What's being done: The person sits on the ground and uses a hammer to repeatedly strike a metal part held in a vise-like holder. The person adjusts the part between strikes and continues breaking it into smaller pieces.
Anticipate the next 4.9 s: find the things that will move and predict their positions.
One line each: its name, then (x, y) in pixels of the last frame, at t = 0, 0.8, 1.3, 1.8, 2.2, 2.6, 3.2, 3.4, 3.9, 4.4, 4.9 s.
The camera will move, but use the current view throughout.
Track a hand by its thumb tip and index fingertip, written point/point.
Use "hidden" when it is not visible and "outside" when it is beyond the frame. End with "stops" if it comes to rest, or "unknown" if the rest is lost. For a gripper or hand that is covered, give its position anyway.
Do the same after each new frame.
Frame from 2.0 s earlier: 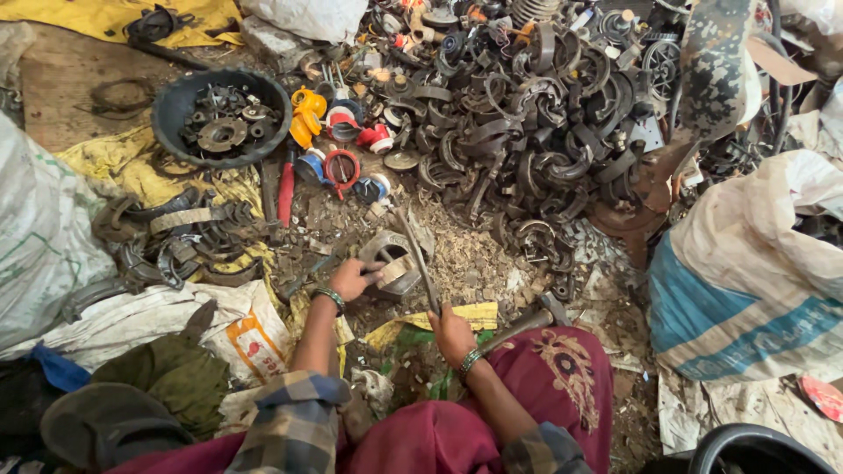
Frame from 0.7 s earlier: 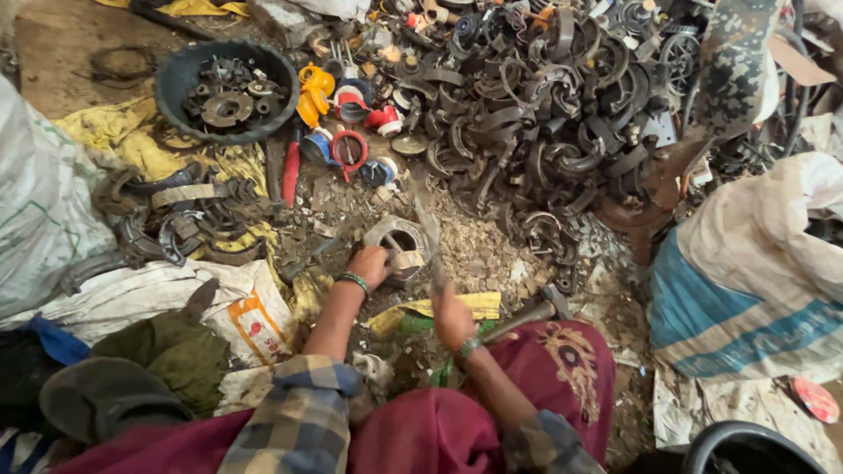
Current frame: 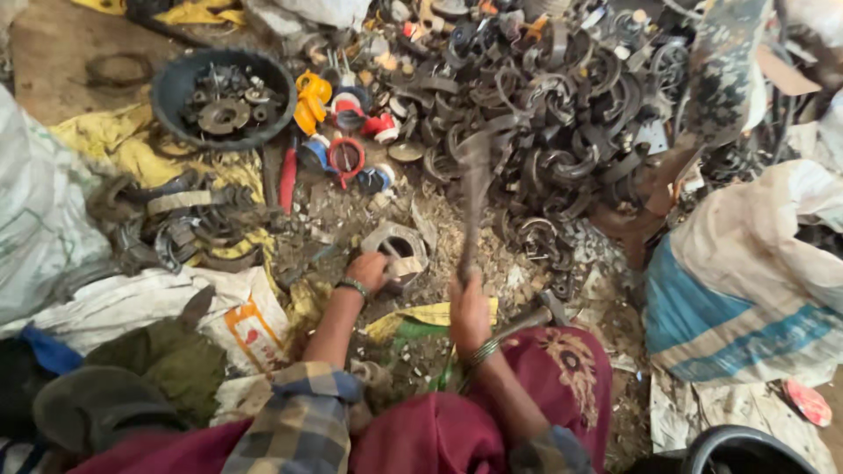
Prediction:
curved metal blade tool: (473, 211) (446, 240) (441, 251) (441, 248) (519, 229) (499, 212) (510, 231) (448, 257) (434, 260) (442, 258) (435, 263)
right hand: (455, 288)/(465, 286) (442, 287)/(453, 284) (441, 290)/(450, 291) (446, 290)/(451, 295) (456, 283)/(459, 284) (460, 292)/(467, 290) (459, 288)/(466, 285) (447, 306)/(457, 303) (441, 308)/(450, 306) (444, 304)/(456, 304) (440, 313)/(453, 308)

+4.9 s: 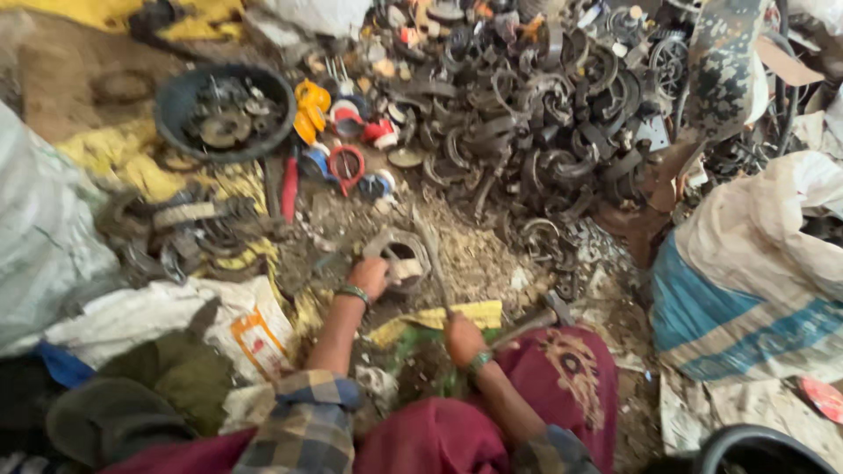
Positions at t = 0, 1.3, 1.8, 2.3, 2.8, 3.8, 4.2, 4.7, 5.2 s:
curved metal blade tool: (436, 267) (427, 260) (446, 244) (464, 231) (503, 235) (515, 227) (470, 226) (471, 220) (500, 218)
left hand: (388, 278)/(384, 274) (399, 254)/(391, 276) (401, 253)/(394, 279) (399, 251)/(392, 276) (404, 255)/(396, 281) (403, 251)/(395, 278) (401, 250)/(395, 274) (405, 248)/(397, 272) (400, 252)/(392, 281)
right hand: (441, 317)/(455, 312) (438, 314)/(446, 315) (444, 309)/(453, 307) (450, 305)/(457, 304) (462, 302)/(468, 301) (463, 294)/(469, 290) (458, 302)/(464, 304) (458, 294)/(466, 292) (466, 294)/(472, 295)

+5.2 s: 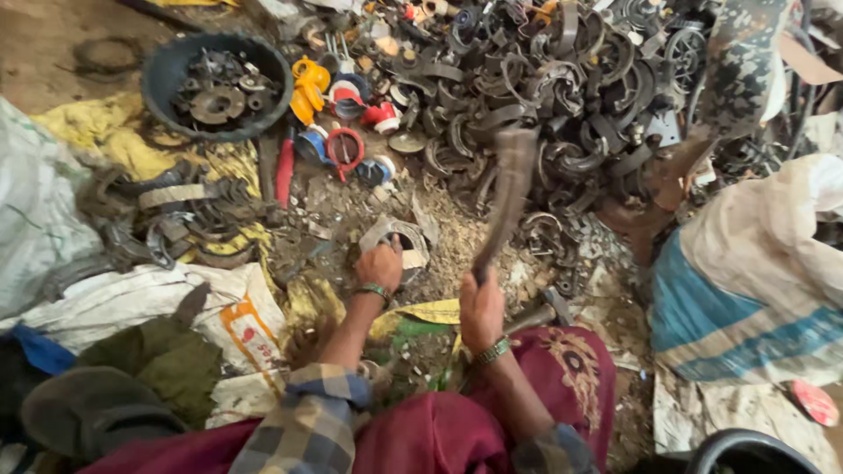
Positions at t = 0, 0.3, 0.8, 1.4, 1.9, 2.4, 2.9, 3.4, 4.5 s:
curved metal blade tool: (504, 211) (421, 247) (418, 245) (478, 214) (480, 212) (474, 216) (436, 239) (431, 244) (417, 249)
brake shoe with tan lining: (412, 259) (407, 259) (404, 263) (404, 260) (403, 263) (397, 265) (381, 258) (406, 259) (395, 256)
left hand: (398, 242)/(389, 271) (392, 236)/(384, 260) (392, 245)/(381, 262) (389, 242)/(382, 268) (389, 243)/(377, 270) (382, 244)/(371, 270) (366, 240)/(359, 271) (416, 273)/(396, 256) (382, 267)/(378, 260)
right hand: (466, 289)/(471, 290) (429, 299)/(444, 294) (429, 298)/(441, 294) (451, 290)/(459, 287) (451, 286)/(458, 284) (446, 287)/(455, 286) (436, 300)/(446, 302) (434, 299)/(446, 304) (433, 292)/(443, 290)

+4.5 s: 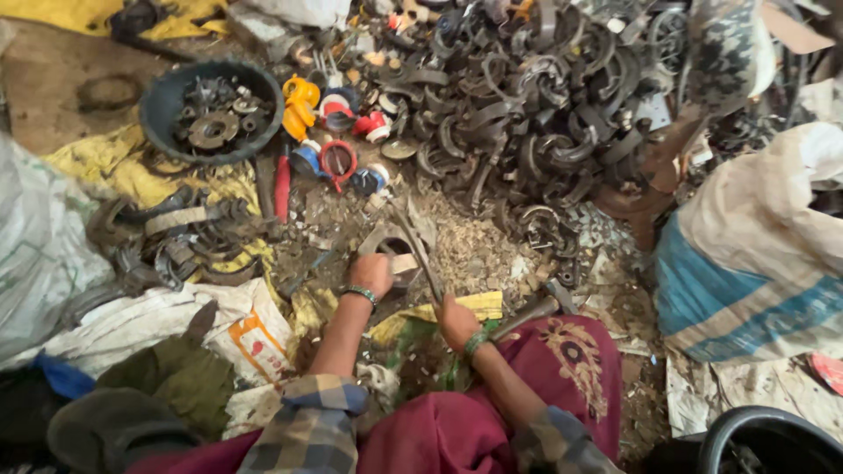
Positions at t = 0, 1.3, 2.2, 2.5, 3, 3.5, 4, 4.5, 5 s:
curved metal blade tool: (420, 254) (431, 235) (460, 285) (460, 280) stops
brake shoe with tan lining: (402, 263) (403, 268) (250, 226) (126, 209) stops
dark curved brake shoe: hidden hidden hidden hidden hidden hidden (504, 157) (481, 223) (466, 267)
left hand: (389, 275)/(385, 269) (382, 271)/(379, 270) (252, 218)/(249, 221) (290, 228)/(280, 229) (416, 298)/(417, 262) (420, 294)/(417, 261) (420, 294)/(416, 261) (421, 294)/(415, 261) (445, 288)/(452, 259)
right hand: (440, 295)/(450, 292) (436, 295)/(444, 291) (470, 283)/(482, 279) (464, 281)/(471, 273) (502, 216)/(516, 205) (499, 157)/(516, 141) (519, 150)/(524, 155) (519, 205)/(506, 210) (499, 233)/(484, 238)

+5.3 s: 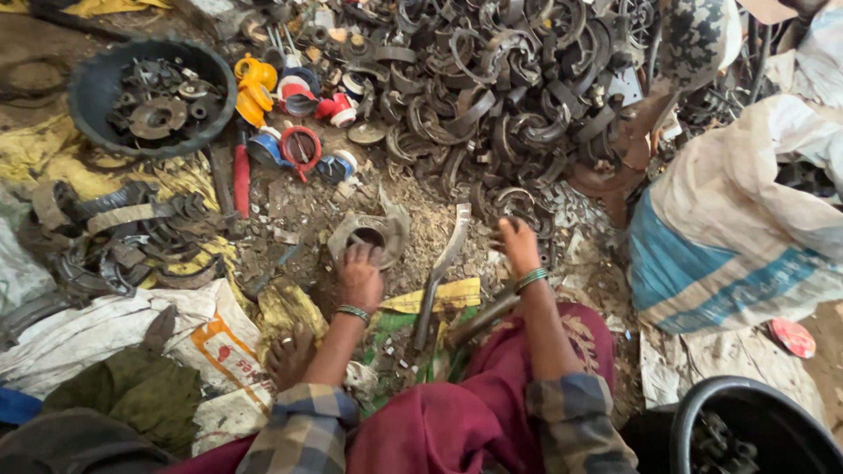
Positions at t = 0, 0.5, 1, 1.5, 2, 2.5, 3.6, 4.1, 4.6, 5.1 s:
wooden-handled hammer: (490, 315) (490, 315) (506, 304) (508, 280) (452, 224) (404, 227) (389, 252) (401, 219) (411, 193) (395, 230)
dark curved brake shoe: (369, 232) (379, 250) (382, 247) stops
right hand: (503, 222)/(498, 220) (534, 272)/(533, 276) (506, 274)/(504, 278) (523, 251)/(516, 252) (451, 252)/(466, 234) (428, 258)/(450, 234) (409, 275)/(425, 259) (424, 252)/(441, 235) (451, 231)/(477, 214) (432, 255)/(453, 239)

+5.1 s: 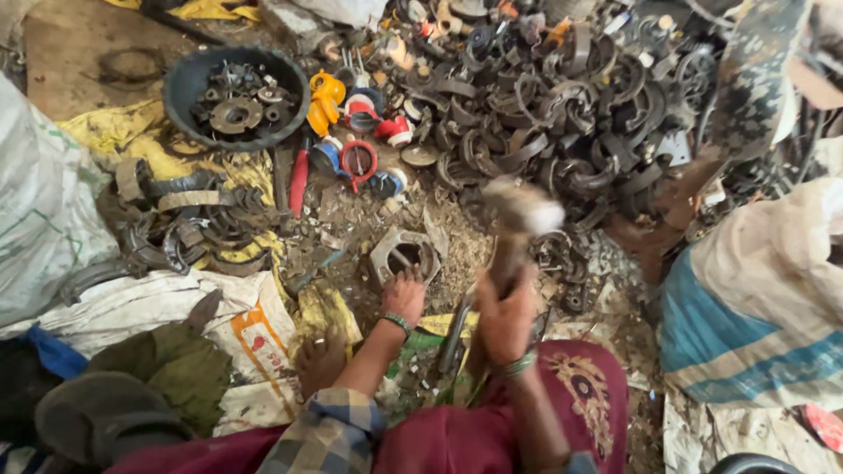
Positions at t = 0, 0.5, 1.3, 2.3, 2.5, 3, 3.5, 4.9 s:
wooden-handled hammer: (514, 240) (463, 278) (460, 268) (545, 240) (451, 270) (567, 235) (519, 243) (463, 279)
left hand: (413, 290)/(413, 263) (411, 290)/(405, 265) (415, 282)/(410, 257) (417, 289)/(413, 264) (418, 290)/(412, 262) (416, 288)/(412, 264) (416, 292)/(414, 266) (417, 291)/(416, 284)
right hand: (483, 275)/(505, 262) (454, 302)/(473, 284) (453, 293)/(464, 287) (503, 274)/(517, 261) (449, 290)/(462, 282) (507, 265)/(525, 250) (492, 273)/(502, 269) (457, 299)/(467, 294)

